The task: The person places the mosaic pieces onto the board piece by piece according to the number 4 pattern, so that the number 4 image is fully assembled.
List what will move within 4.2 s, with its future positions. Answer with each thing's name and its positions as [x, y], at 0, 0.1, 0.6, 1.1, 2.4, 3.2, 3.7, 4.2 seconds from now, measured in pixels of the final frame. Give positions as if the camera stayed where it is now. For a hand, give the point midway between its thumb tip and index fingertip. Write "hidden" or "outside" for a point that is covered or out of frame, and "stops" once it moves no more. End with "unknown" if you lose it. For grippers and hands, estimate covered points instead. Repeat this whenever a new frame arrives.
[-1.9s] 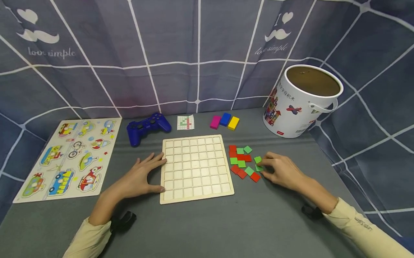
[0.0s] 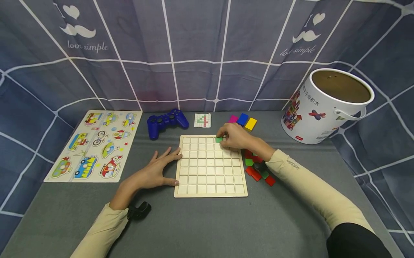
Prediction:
green square mosaic tile: [264, 152] [264, 152] [264, 152] [264, 152] [240, 144] [212, 147] stops
right hand: [218, 141] [217, 141] [226, 137] [263, 147] [239, 146] [211, 148] [210, 146] [240, 150]

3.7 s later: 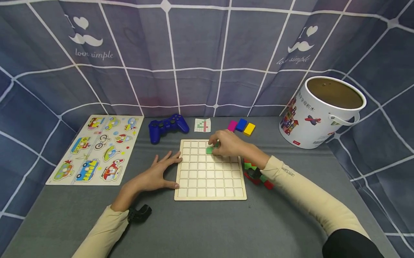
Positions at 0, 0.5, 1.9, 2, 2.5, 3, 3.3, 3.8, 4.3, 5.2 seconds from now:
lime green square mosaic tile: [275, 168] [275, 168] [266, 159] [261, 159] [239, 158] [217, 156] [207, 157] [202, 157] stops
right hand: [210, 149] [239, 153] [264, 162] [260, 161] [238, 160] [215, 158] [206, 159] [199, 160] [212, 152] [252, 169]

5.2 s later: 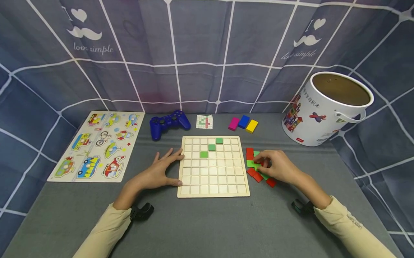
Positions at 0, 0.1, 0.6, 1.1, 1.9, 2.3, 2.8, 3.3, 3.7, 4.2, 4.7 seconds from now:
lime green square mosaic tile: [257, 166] [257, 166] [260, 168] [262, 169] [239, 163] [218, 162] [200, 162] [196, 163] stops
right hand: [255, 167] [256, 168] [258, 171] [260, 172] [237, 165] [217, 163] [199, 164] [192, 165] [197, 162] [241, 151] [258, 148]

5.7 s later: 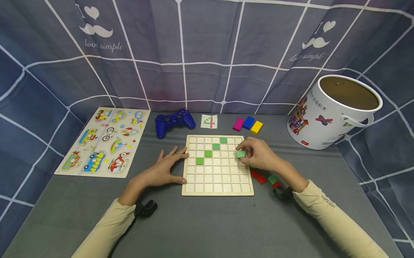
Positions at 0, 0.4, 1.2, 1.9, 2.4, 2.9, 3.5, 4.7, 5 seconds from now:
green square mosaic tile: [241, 153] [223, 159] [200, 169] stops
right hand: [238, 156] [222, 161] [197, 172] [213, 172] [249, 176] [258, 170] stops

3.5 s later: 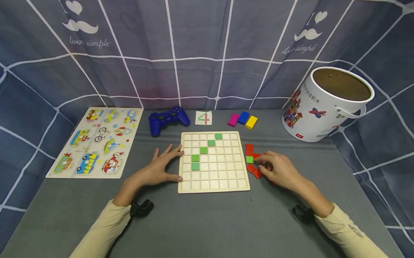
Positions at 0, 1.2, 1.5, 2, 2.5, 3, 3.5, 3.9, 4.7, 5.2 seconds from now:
lime green square mosaic tile: [250, 159] [256, 164] [256, 161] [254, 160] [238, 160] [213, 162] [205, 166] stops
right hand: [256, 166] [253, 166] [254, 165] [252, 163] [235, 164] [210, 166] [202, 170] [200, 170] [240, 165] [265, 172]

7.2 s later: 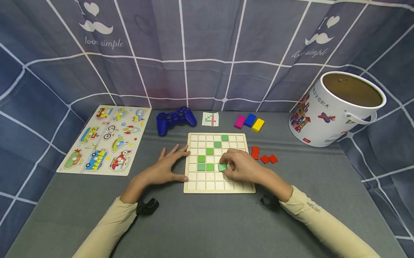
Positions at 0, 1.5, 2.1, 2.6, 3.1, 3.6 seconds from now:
red square mosaic tile: [273, 158] hidden [273, 159] [275, 156] [255, 149] [235, 145]
right hand: [223, 169] [248, 155] [277, 159] [275, 158] [254, 151] [235, 146]

